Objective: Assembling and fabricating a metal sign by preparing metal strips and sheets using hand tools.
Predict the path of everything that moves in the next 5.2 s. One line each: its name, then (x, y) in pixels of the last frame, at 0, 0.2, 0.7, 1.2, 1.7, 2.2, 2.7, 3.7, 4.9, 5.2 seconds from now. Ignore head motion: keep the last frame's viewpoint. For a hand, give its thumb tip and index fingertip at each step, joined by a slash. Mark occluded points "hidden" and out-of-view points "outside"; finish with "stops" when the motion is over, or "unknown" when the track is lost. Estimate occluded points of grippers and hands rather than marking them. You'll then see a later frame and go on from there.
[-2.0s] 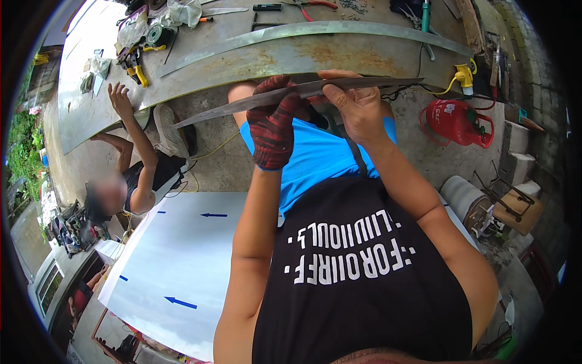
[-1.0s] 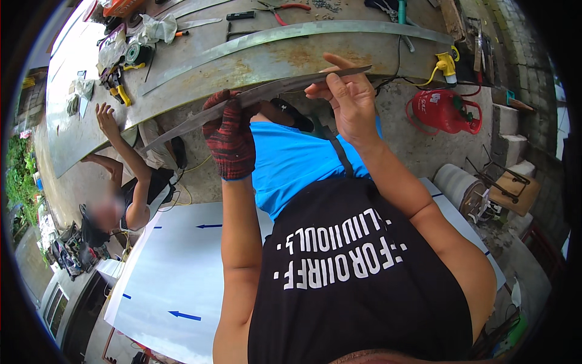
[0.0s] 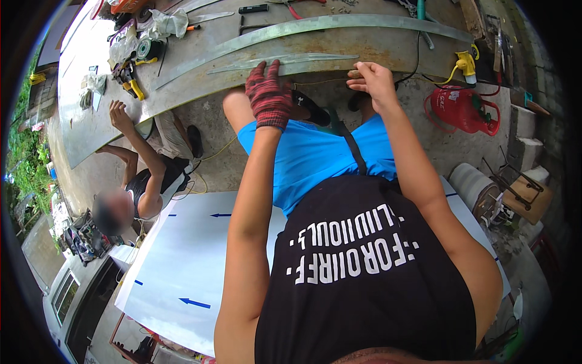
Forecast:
short tapered metal strip: (284, 60) (244, 69) stops
long metal strip: (318, 22) (318, 22) (318, 22) (318, 22) (303, 26) (298, 43) (308, 54) (353, 51) (308, 54) (302, 58)
right hand: (357, 63)/(352, 68) (365, 69)/(359, 69) (363, 67)/(361, 64) (334, 31)/(329, 22) (323, 32)/(303, 17) (353, 39)/(320, 18) (386, 58)/(361, 39) (368, 62)/(355, 43) (315, 58)/(302, 55) (319, 61)/(303, 58)

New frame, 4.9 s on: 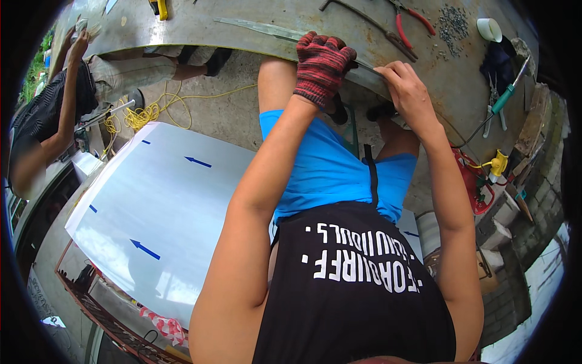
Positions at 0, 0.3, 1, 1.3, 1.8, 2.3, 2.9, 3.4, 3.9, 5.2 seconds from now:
long metal strip: (391, 78) (385, 80) (383, 81) (382, 80) (425, 122) (422, 134) (421, 126) (393, 79) (376, 78) (367, 81)
left hand: (348, 62)/(353, 58) (342, 62)/(349, 59) (339, 58)/(344, 56) (340, 59)/(345, 57) (325, 60)/(334, 55) (316, 56)/(323, 52) (321, 59)/(326, 54) (325, 61)/(331, 55) (326, 63)/(334, 56) (330, 61)/(338, 58)
right hand: (389, 81)/(379, 70) (392, 87)/(379, 74) (394, 89)/(381, 74) (394, 88)/(380, 74) (425, 128)/(427, 108) (425, 143)/(422, 134) (426, 136)/(425, 128) (395, 78)/(392, 68) (378, 80)/(371, 71) (379, 89)/(361, 72)

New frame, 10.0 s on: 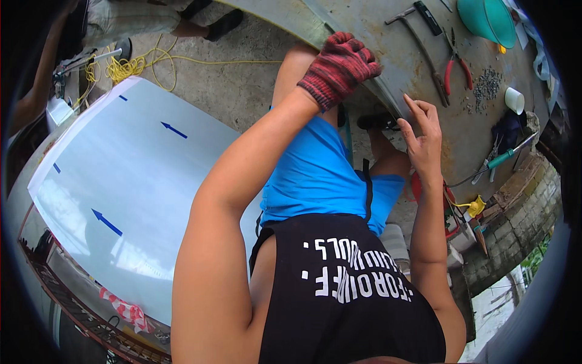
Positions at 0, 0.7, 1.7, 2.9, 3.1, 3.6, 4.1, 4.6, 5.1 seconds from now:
long metal strip: (400, 111) (408, 131) (423, 151) (422, 159) (421, 156) (420, 153) (420, 155) (419, 153) (408, 136)
small solder piece: hidden hidden hidden hidden hidden hidden hidden (460, 100) (447, 72)
left hand: (364, 73)/(374, 71) (352, 78)/(364, 74) (350, 68)/(362, 68) (345, 66)/(358, 67) (343, 67)/(358, 67) (343, 66)/(359, 67) (344, 67)/(360, 67) (343, 66)/(359, 66) (348, 72)/(363, 70)
right hand: (401, 120)/(406, 98) (422, 122)/(430, 104) (484, 149)/(491, 138) (488, 97)/(489, 95) (488, 93)/(489, 90) (488, 91)/(490, 91) (467, 112)/(468, 108) (462, 106)/(465, 103) (448, 80)/(452, 76)

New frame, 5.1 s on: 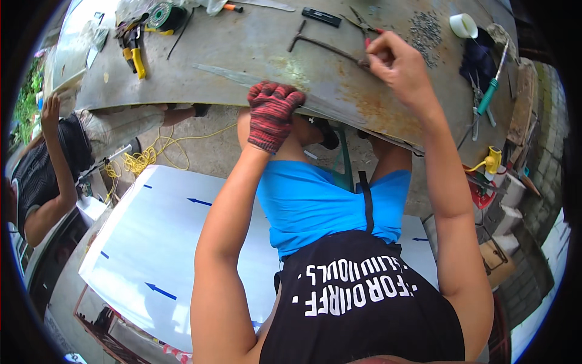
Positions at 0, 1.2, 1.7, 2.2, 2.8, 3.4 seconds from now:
long metal strip: (373, 134) (343, 116) (397, 142) (398, 143) (399, 142) (364, 131)
thin flux brush: hidden hidden hidden (467, 35) (484, 44) (348, 33)
small solder piece: (368, 53) (248, 71) hidden hidden hidden hidden
left hand: (291, 108)/(301, 99) (304, 107)/(312, 96) (287, 111)/(301, 102) (284, 108)/(297, 100) (285, 108)/(297, 101) (295, 111)/(303, 103)
right hand: (374, 60)/(375, 54) (258, 67)/(257, 63) (451, 55)/(449, 51) (467, 37)/(475, 43) (487, 43)/(486, 43) (360, 30)/(353, 26)

